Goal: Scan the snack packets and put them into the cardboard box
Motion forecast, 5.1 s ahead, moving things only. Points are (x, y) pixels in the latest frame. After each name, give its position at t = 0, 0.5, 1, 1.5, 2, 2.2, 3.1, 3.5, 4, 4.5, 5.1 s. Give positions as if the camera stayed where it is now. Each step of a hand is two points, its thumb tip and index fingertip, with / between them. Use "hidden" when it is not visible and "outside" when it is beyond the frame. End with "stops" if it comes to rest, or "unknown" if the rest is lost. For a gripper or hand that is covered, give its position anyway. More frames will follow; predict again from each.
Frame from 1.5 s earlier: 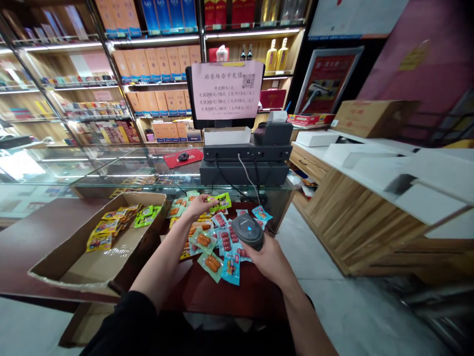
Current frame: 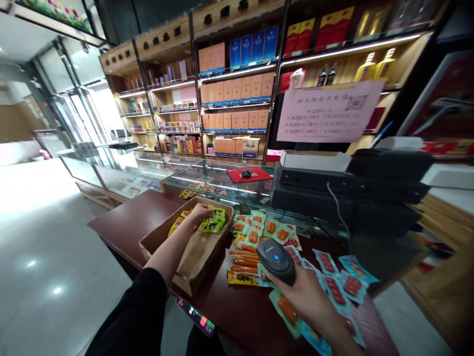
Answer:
gray handheld barcode scanner: (276, 261) (275, 260) (326, 284) (408, 332) (424, 343) (420, 340) (405, 334) (368, 304) (293, 271) (294, 271) (366, 309)
lime green snack packet: hidden hidden hidden (292, 235) (293, 235) (300, 237) (337, 263) (251, 228) (209, 223) (212, 230) (212, 230)
left hand: (218, 210)/(212, 213) (213, 212)/(210, 207) (256, 214)/(252, 210) (293, 242)/(287, 233) (290, 239)/(288, 234) (300, 241)/(295, 233) (336, 264)/(324, 256) (254, 229)/(247, 226) (211, 223)/(203, 223) (214, 220)/(214, 217) (265, 245)/(257, 235)
right hand: (273, 272)/(271, 261) (271, 270)/(270, 261) (323, 297)/(319, 285) (402, 349)/(392, 332) outside/(405, 340) outside/(399, 336) (401, 349)/(390, 334) (360, 318)/(354, 305) (294, 286)/(292, 275) (296, 288)/(294, 276) (366, 329)/(357, 307)

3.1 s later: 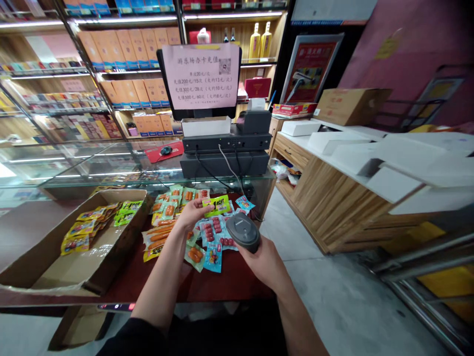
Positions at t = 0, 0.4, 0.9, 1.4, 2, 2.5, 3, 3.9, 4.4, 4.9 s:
gray handheld barcode scanner: (243, 232) (229, 225) (187, 225) (188, 225) (228, 228) (241, 232) (240, 238) (236, 238) (203, 222) (160, 228)
lime green snack packet: (217, 206) (147, 204) (116, 215) (120, 221) (120, 221) (120, 221) (120, 221) (120, 221) hidden hidden
lime green snack packet: hidden hidden hidden hidden hidden (176, 197) (210, 213) (208, 212) (131, 207) (120, 220)
left hand: (216, 207)/(214, 204) (152, 203)/(151, 203) (121, 213)/(110, 217) (122, 209)/(124, 206) (180, 213)/(174, 207) (183, 203)/(180, 200) (210, 213)/(208, 211) (205, 212)/(200, 213) (132, 204)/(130, 205) unknown
right hand: (238, 243)/(238, 237) (222, 236)/(224, 229) (186, 237)/(188, 228) (187, 237)/(189, 229) (226, 241)/(225, 230) (239, 244)/(237, 236) (239, 249)/(235, 241) (234, 249)/(232, 242) (202, 234)/(203, 227) (159, 238)/(162, 227)

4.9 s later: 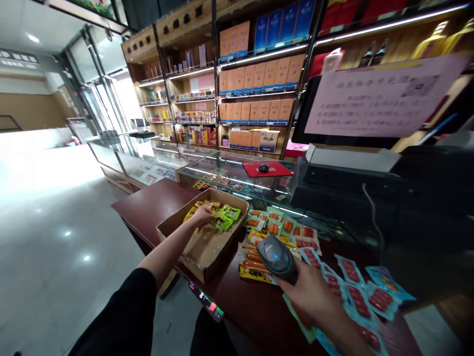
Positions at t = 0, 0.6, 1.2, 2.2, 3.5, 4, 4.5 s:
gray handheld barcode scanner: (277, 258) (287, 261) (380, 307) (402, 326) (384, 318) (320, 276) (275, 262)
lime green snack packet: (235, 227) (218, 233) (218, 233) (218, 233) (218, 233) (218, 233) hidden
lime green snack packet: hidden hidden hidden (336, 258) (337, 263) (252, 212) (240, 222)
right hand: (278, 272)/(276, 257) (289, 275)/(287, 262) (382, 329)/(374, 310) (398, 345)/(388, 321) (382, 334)/(374, 313) (318, 290)/(315, 279) (277, 274)/(274, 260)

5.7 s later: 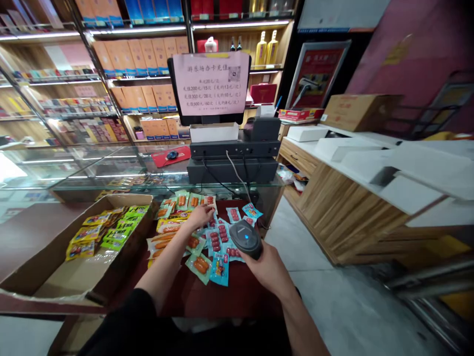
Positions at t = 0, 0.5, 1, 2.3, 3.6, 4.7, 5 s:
gray handheld barcode scanner: (246, 238) (244, 243) (236, 243) (194, 243) (228, 239) (245, 246) (242, 246)
blue sausage snack packet: (211, 221) (212, 221) (194, 215) (118, 233) (92, 282) stops
blue sausage snack packet: hidden hidden (206, 230) (206, 230) (206, 230) (209, 213) (209, 219)
left hand: (213, 212)/(215, 209) (215, 233)/(215, 218) (193, 213)/(194, 213) (115, 233)/(110, 233) (192, 231)/(192, 226) (212, 222)/(215, 220) (205, 217)/(207, 219)
right hand: (242, 250)/(242, 243) (241, 255)/(240, 246) (234, 256)/(232, 243) (192, 257)/(193, 247) (223, 252)/(224, 241) (241, 256)/(241, 248) (238, 257)/(237, 249)

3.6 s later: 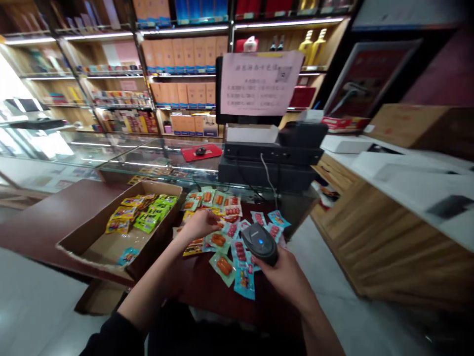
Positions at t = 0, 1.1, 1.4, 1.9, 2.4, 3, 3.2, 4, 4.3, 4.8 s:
gray handheld barcode scanner: (260, 243) (278, 254) (276, 254) (271, 254) (244, 250) (207, 244) (208, 242) (272, 251) (292, 260) (296, 269)
blue sausage snack packet: (230, 229) (236, 214) (237, 220) (234, 224) (197, 216) (132, 241) (136, 246) stops
blue sausage snack packet: hidden (260, 258) (260, 258) (260, 258) (260, 258) (260, 258) (260, 258) (260, 258) (260, 258) (265, 240)
left hand: (220, 228)/(220, 224) (239, 223)/(242, 221) (234, 216)/(235, 219) (237, 225)/(235, 225) (198, 216)/(196, 215) (131, 241)/(131, 232) (140, 246)/(140, 239) (226, 232)/(225, 227) (260, 261)/(260, 246) (256, 241)/(258, 240)
right hand: (255, 255)/(255, 244) (274, 264)/(271, 255) (271, 265)/(269, 255) (268, 265)/(266, 257) (245, 264)/(243, 253) (205, 256)/(206, 246) (209, 255)/(206, 244) (268, 262)/(266, 251) (289, 271)/(287, 261) (293, 280)/(290, 270)

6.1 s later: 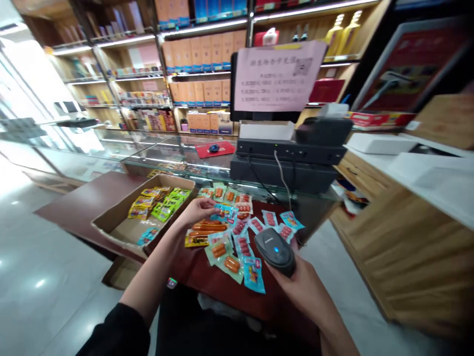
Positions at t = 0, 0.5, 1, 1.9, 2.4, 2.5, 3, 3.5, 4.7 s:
gray handheld barcode scanner: (276, 251) (223, 239) (210, 236) (301, 245) (295, 211) (296, 191) (220, 203) (220, 203) (250, 189)
blue sausage snack packet: (223, 213) (136, 221) (141, 234) (154, 234) (154, 234) (154, 234) hidden hidden hidden
blue sausage snack packet: (256, 225) (256, 225) (256, 225) (256, 225) (260, 234) (246, 213) (194, 198) (187, 198) (145, 234)
left hand: (221, 211)/(216, 209) (141, 220)/(139, 221) (143, 233)/(144, 232) (266, 246)/(271, 229) (259, 233)/(263, 228) (246, 217)/(248, 212) (195, 197)/(192, 194) (187, 196)/(185, 195) (173, 209)/(169, 209)
right hand: (270, 263)/(269, 252) (224, 251)/(222, 241) (211, 247)/(210, 241) (294, 253)/(295, 246) (288, 223)/(290, 228) (284, 208)/(286, 214) (219, 214)/(217, 205) (219, 215)/(217, 206) (244, 199)/(247, 198)

